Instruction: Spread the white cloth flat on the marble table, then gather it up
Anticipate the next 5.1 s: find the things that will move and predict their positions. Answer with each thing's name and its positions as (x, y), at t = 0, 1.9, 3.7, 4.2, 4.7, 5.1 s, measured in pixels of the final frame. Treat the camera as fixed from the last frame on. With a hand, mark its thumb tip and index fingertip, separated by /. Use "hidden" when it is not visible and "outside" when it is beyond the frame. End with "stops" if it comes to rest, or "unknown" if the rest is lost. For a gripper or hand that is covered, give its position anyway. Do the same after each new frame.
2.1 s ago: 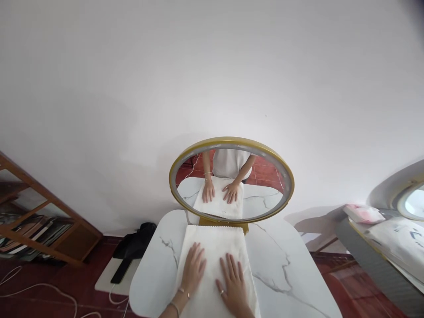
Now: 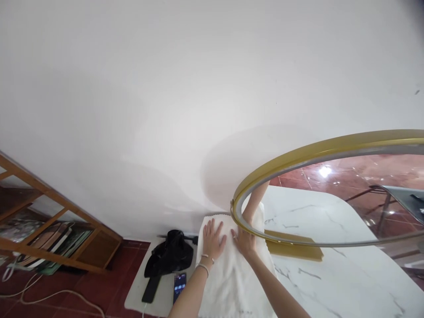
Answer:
white cloth: (232, 269) (277, 305) hidden (257, 286) outside (396, 200)
right hand: (234, 230)/(240, 218) outside/(261, 317) unknown

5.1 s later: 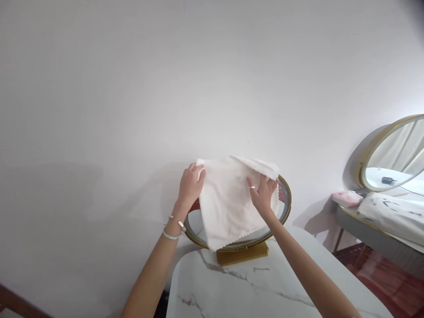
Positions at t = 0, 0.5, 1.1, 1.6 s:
white cloth: (232, 196) (241, 192) (222, 200) (231, 193)
left hand: (206, 172)/(206, 167) (240, 172)/(242, 160) (198, 176)/(202, 172) (235, 172)/(241, 163)
right hand: (251, 180)/(258, 171) (258, 173)/(259, 162) (218, 178)/(216, 165) (242, 177)/(245, 163)

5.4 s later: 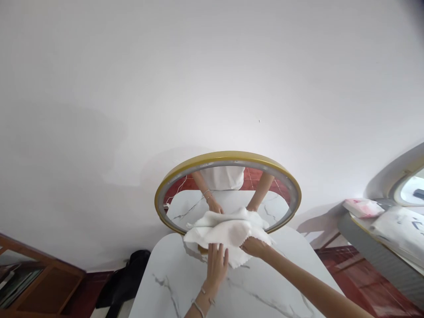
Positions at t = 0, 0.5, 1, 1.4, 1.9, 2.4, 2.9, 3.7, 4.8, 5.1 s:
white cloth: (228, 237) (259, 184) (260, 242) (262, 248) (285, 317) outside outside (285, 278) (287, 268) (291, 279)
left hand: (225, 254)/(226, 247) (258, 191)/(270, 177) (251, 257)/(257, 250) (229, 247)/(234, 246) outside/(235, 314) outside (263, 266)/(259, 268) (266, 246)/(259, 232) (273, 242)/(269, 230) (282, 297)/(279, 274)
right hand: (238, 243)/(242, 245) (272, 187)/(283, 169) (261, 261)/(265, 259) (296, 255)/(291, 251) outside outside (329, 266)/(329, 264) (271, 248)/(269, 235) (281, 236)/(280, 226) (300, 285)/(299, 263)

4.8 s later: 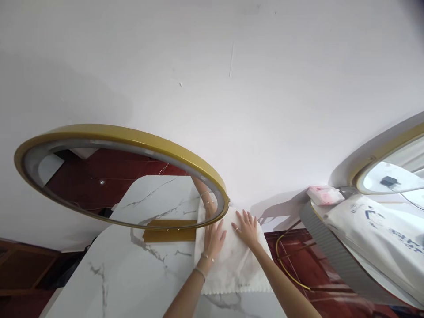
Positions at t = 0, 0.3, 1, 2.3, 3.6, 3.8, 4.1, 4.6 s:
white cloth: (232, 254) (231, 266) (234, 250) (188, 282) outside outside outside (129, 273)
left hand: (223, 230)/(223, 218) (218, 283)/(218, 262) (222, 262)/(222, 244) (167, 260)/(161, 246) outside/(122, 295) (120, 303)/(124, 282) (127, 266)/(128, 248) (128, 232)/(129, 221)
right hand: (235, 223)/(238, 213) (240, 270)/(243, 250) (241, 253)/(244, 236) (202, 275)/(206, 258) (143, 295)/(148, 273) (139, 294)/(146, 271) (135, 269)/(137, 251) (137, 233)/(143, 220)

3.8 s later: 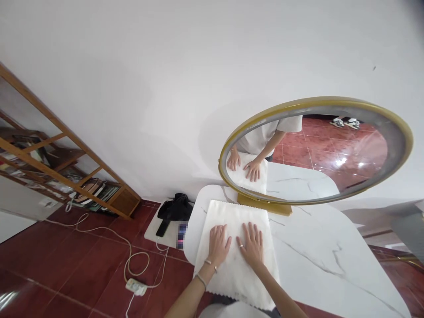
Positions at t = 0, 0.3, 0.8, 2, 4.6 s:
white cloth: (237, 250) (231, 246) (223, 220) (214, 240) hidden
left hand: (230, 236)/(228, 223) (225, 214)/(225, 202) (217, 191)/(217, 183) (202, 255)/(197, 242) unknown
right hand: (239, 235)/(245, 222) (232, 218)/(236, 205) (223, 194)/(225, 186) (214, 259)/(213, 240) unknown

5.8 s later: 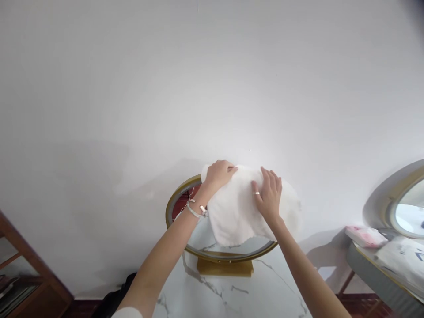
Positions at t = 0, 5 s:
white cloth: (244, 203) (237, 256)
left hand: (237, 167)/(234, 173) (236, 267)/(234, 254)
right hand: (253, 185)/(258, 172) (244, 256)/(242, 255)

